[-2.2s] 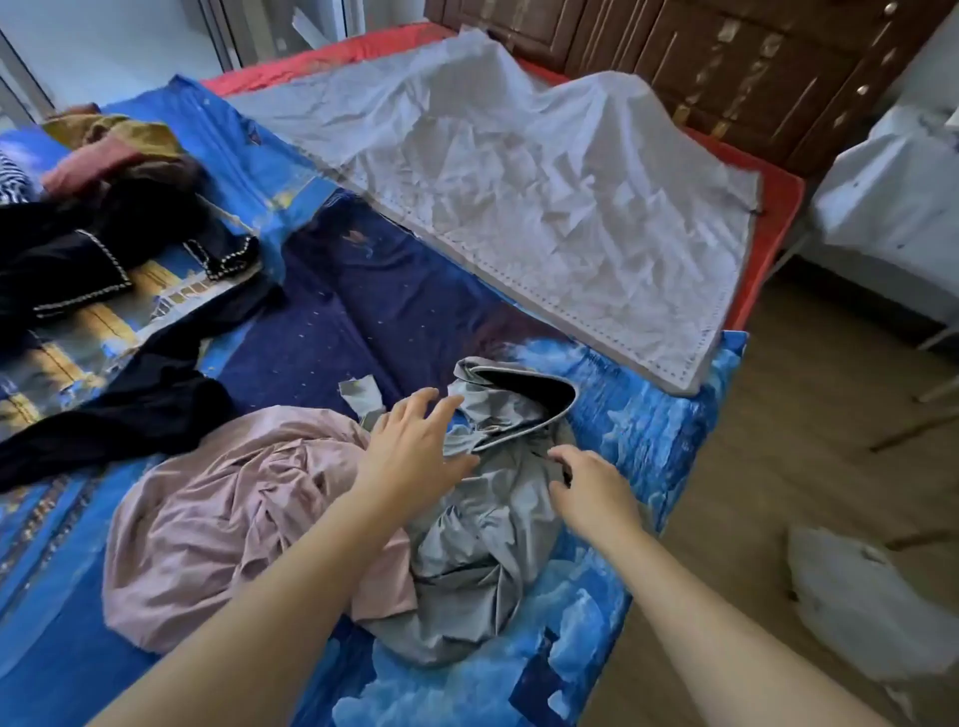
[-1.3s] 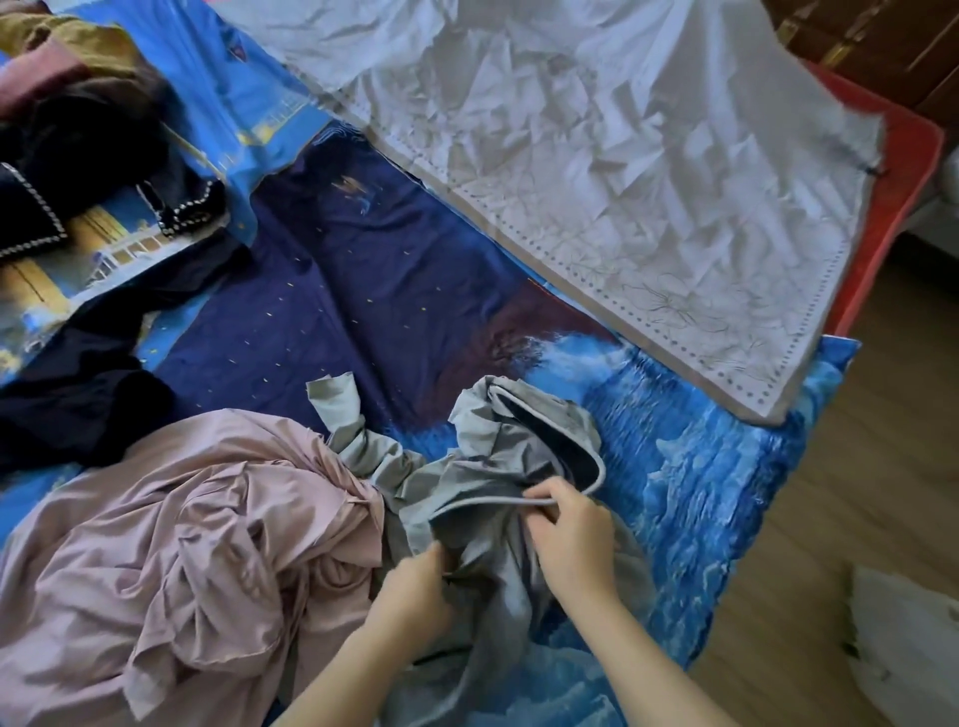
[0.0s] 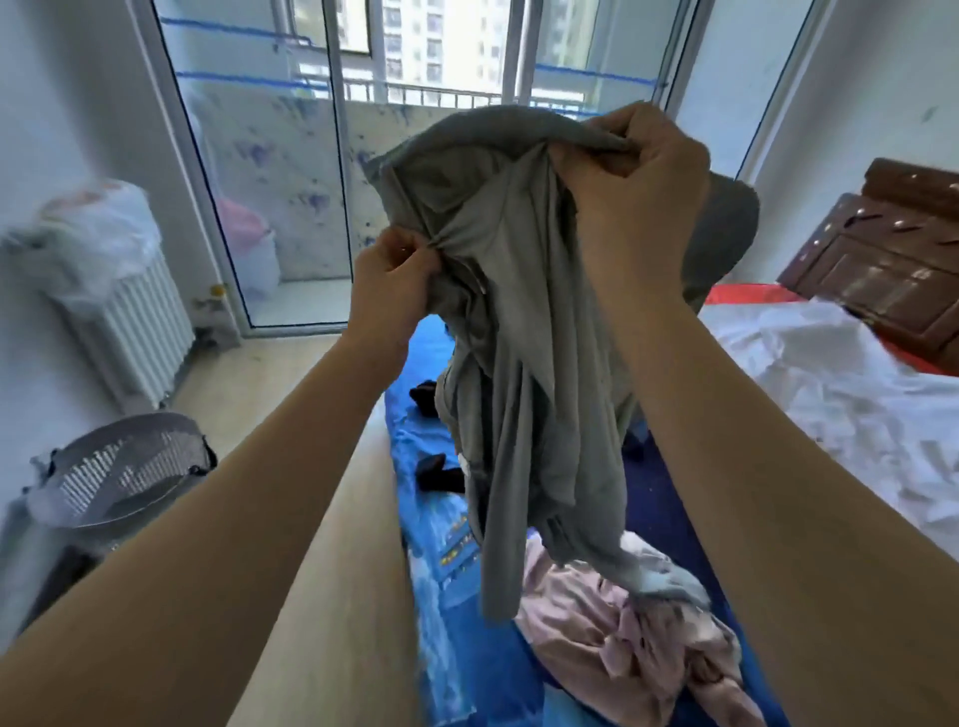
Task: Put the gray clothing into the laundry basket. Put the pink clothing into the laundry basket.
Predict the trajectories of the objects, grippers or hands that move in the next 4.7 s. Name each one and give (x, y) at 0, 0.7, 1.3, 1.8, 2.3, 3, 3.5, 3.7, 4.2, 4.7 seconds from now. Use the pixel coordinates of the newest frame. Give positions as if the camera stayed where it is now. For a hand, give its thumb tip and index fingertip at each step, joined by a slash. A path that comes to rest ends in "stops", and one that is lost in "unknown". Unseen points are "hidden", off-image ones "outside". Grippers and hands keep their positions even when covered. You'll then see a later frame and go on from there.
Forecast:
gray hooded garment: (539, 330) outside outside (17, 352) (56, 409) (109, 490) (111, 473) (111, 473) hidden hidden
left hand: (437, 267)/(430, 262) outside outside outside (32, 404)/(36, 402) (93, 504)/(93, 500) (58, 422)/(60, 415) (99, 365)/(105, 356) (309, 331)/(324, 318) (584, 527)/(597, 499)
right hand: (562, 133)/(566, 147) outside outside (21, 325)/(20, 324) (111, 396)/(102, 402) (122, 520)/(130, 522) (120, 428)/(119, 434) (155, 376)/(154, 380) (358, 367)/(353, 369) (642, 594)/(634, 589)

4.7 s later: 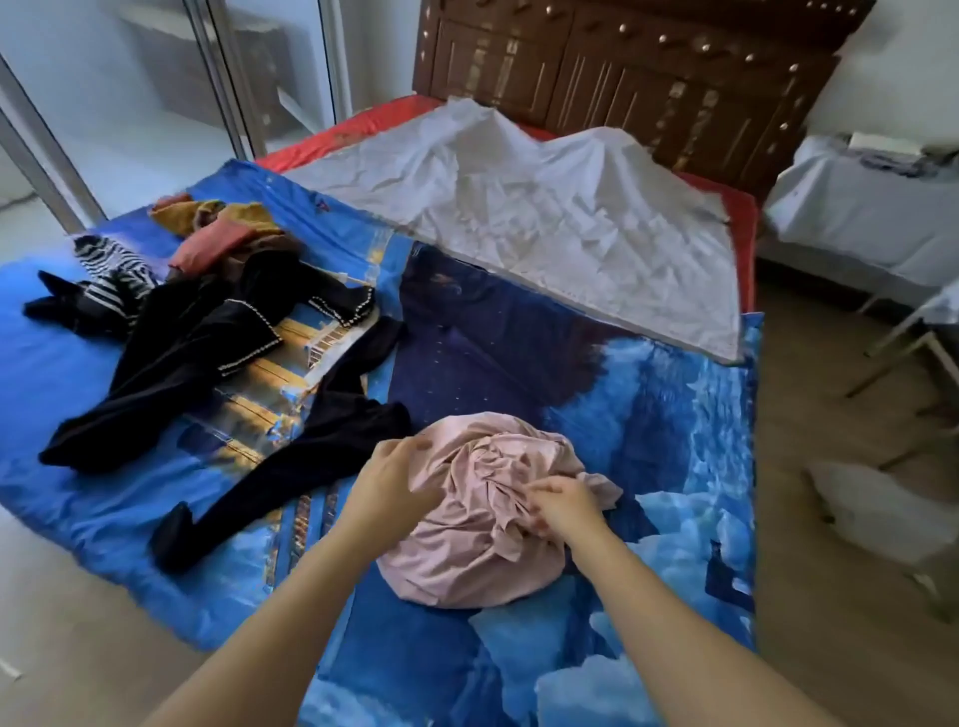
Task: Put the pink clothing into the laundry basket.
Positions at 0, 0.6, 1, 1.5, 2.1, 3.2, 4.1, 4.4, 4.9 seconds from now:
pink garment: (482, 507) (484, 489) (485, 485) (433, 263) (340, 270) (222, 362) hidden hidden hidden
left hand: (443, 489)/(431, 442) (469, 504)/(451, 464) (452, 499)/(429, 447) (381, 321)/(380, 324) outside outside unknown
right hand: (525, 495)/(515, 495) (505, 508)/(526, 468) (477, 423)/(474, 423) outside outside (276, 414)/(216, 353) unknown

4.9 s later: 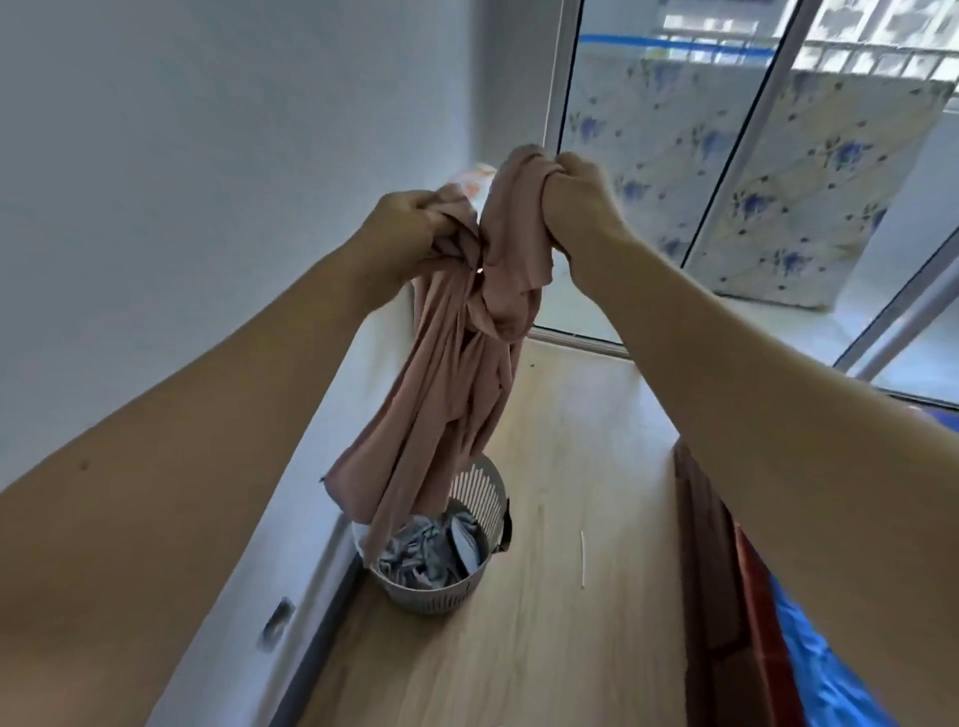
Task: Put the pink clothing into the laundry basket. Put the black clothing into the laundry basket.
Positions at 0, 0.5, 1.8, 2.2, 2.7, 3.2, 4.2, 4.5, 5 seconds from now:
pink garment: (450, 375) (436, 547) stops
plain black leggings: outside outside outside outside outside outside (699, 362) (516, 393) (527, 487)
left hand: (465, 226)/(480, 227) (417, 348)/(419, 340) outside outside outside outside (664, 374)/(656, 368) (496, 404)/(491, 376) (613, 375)/(608, 360)
right hand: (541, 184)/(523, 192) (474, 340)/(459, 339) outside outside outside outside (747, 310)/(752, 324) (580, 347)/(568, 336) (684, 385)/(670, 381)

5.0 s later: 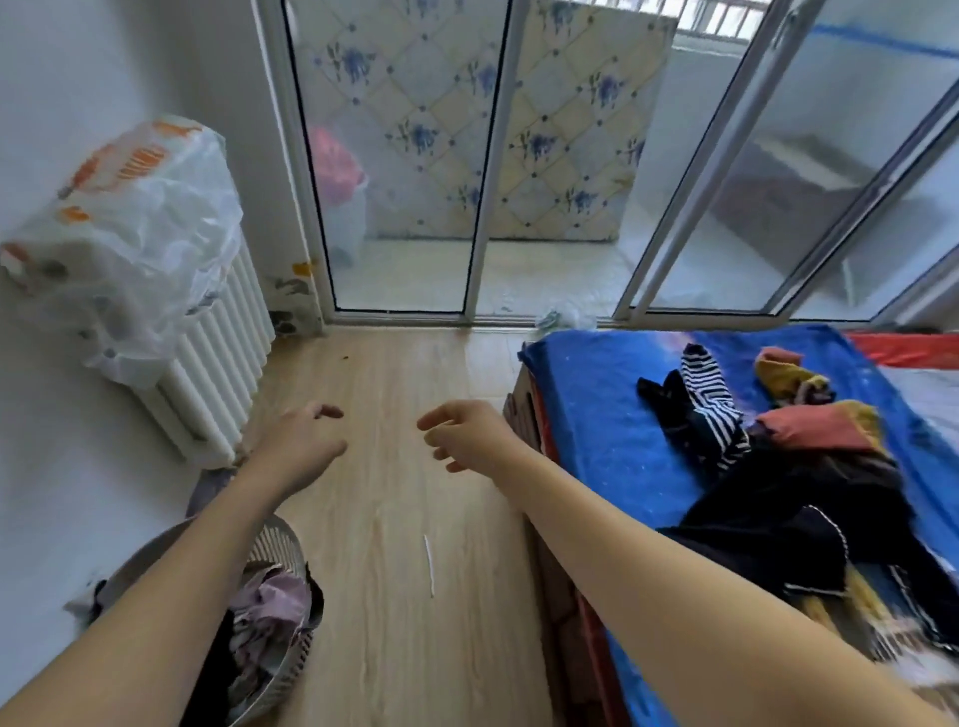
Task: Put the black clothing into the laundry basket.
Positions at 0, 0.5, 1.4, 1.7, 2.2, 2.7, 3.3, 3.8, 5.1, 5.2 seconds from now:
black pants with pearl trim: (794, 525) (794, 525) (794, 525) (794, 525) (831, 480) (957, 461) outside outside (847, 509) (849, 504)
left hand: (345, 436)/(343, 409) (696, 399)/(698, 380) (803, 480)/(797, 457) (790, 488)/(786, 467) (810, 460)/(823, 450) (949, 403)/outside outside outside (785, 423)/(789, 423) (784, 420)/(788, 420)
right hand: (432, 436)/(419, 429) (769, 444)/(764, 433) (854, 554)/(874, 563) (814, 546)/(843, 595) (852, 482)/(851, 475) outside outside outside (791, 460)/(807, 458) (806, 457)/(823, 471)

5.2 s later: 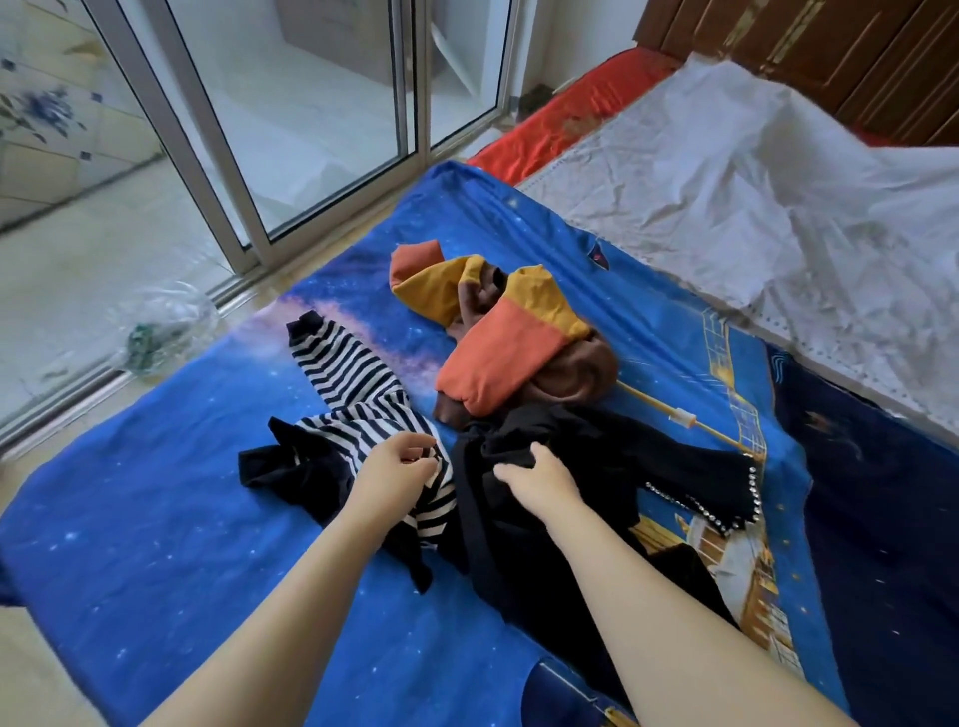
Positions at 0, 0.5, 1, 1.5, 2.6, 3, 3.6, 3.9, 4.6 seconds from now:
black pants with pearl trim: (577, 495) (679, 478) outside hidden hidden hidden hidden hidden hidden
left hand: (431, 458)/(440, 439) (571, 483)/(493, 424) (766, 541)/(808, 568) unknown
right hand: (497, 467)/(528, 445) (850, 302)/(905, 270) unknown

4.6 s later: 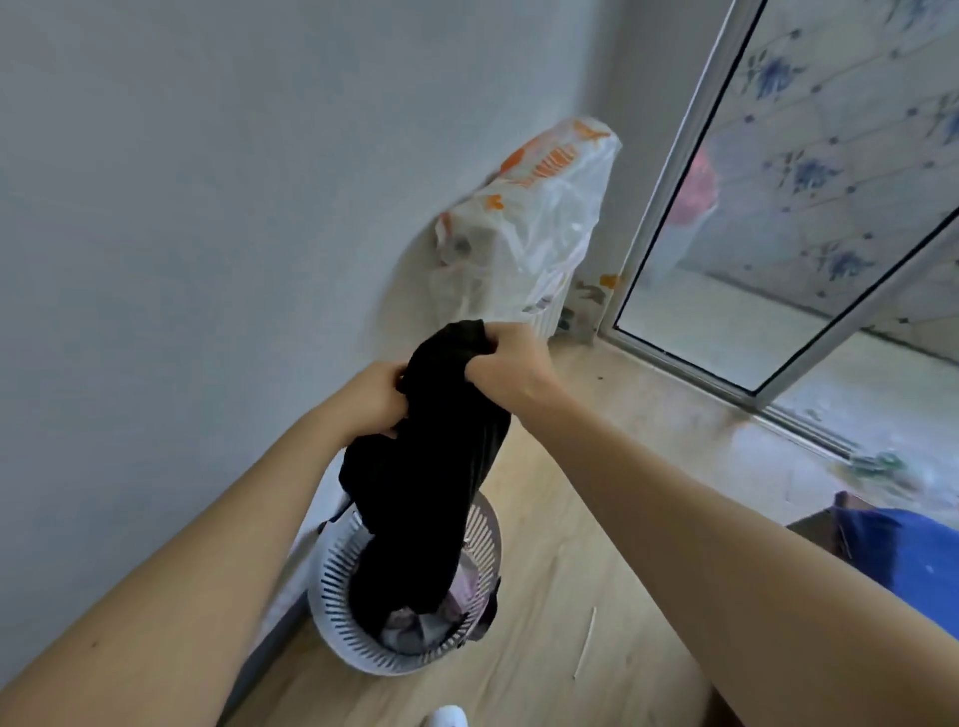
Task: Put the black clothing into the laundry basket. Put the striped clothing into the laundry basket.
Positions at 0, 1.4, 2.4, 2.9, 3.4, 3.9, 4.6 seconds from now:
black pants with pearl trim: (427, 465) hidden hidden hidden hidden hidden outside
black and white striped top: outside outside outside outside outside outside (671, 531)
left hand: (396, 398)/(432, 387) outside outside outside outside outside (600, 415)/(624, 424)
right hand: (478, 379)/(466, 368) outside outside outside outside outside (707, 475)/(697, 465)

